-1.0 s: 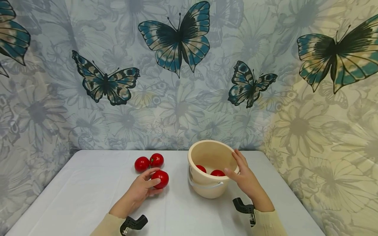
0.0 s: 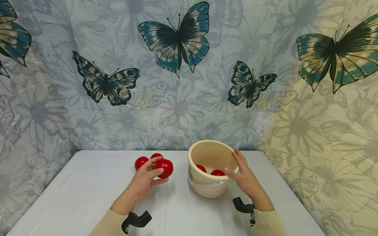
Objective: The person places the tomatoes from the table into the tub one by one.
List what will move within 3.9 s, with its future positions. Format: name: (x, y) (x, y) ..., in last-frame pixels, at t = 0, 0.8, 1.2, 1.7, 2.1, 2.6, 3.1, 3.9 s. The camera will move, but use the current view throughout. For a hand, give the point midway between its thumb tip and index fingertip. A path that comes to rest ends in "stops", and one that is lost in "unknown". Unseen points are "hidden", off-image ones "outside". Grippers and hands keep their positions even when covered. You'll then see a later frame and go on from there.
red tomato: (164, 168) (177, 155) (185, 152) (194, 151) (198, 150) (205, 150) (211, 169) (211, 169)
left hand: (167, 163) (182, 150) (191, 147) (200, 147) (204, 146) (206, 144) (206, 145) (199, 151)

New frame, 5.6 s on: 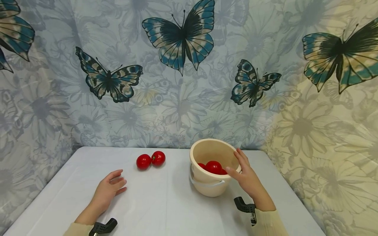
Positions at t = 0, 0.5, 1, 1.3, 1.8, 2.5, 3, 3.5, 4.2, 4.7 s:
red tomato: (144, 162) (144, 162) (144, 162) (144, 162) (144, 162) (143, 163) (143, 164) (140, 164) (136, 158) (136, 154)
left hand: (128, 176) (132, 174) (138, 169) (142, 165) (145, 162) (149, 161) (148, 162) (144, 159) (139, 154) (140, 148)

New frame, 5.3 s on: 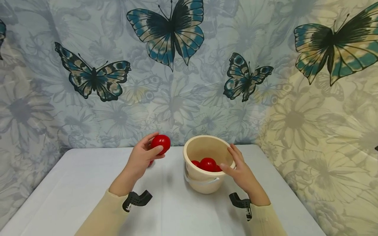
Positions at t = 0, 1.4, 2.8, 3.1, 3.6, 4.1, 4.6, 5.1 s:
red tomato: (161, 144) (204, 149) (209, 149) stops
left hand: (166, 139) (205, 138) (163, 152) (140, 161) (129, 170) (133, 167) (143, 161) (148, 157)

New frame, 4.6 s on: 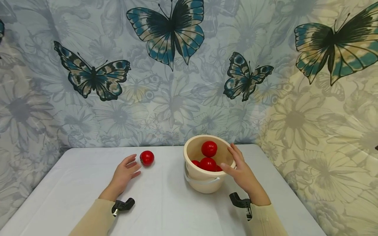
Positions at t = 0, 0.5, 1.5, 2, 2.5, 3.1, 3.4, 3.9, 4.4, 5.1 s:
red tomato: (147, 158) (147, 158) (150, 157) (150, 157) (159, 148) (180, 141) (189, 142) (194, 144) (195, 156) (195, 156)
left hand: (143, 160) (148, 157) (153, 156) (151, 153) (161, 143) (183, 137) (193, 139) (198, 141) (195, 142) (184, 146)

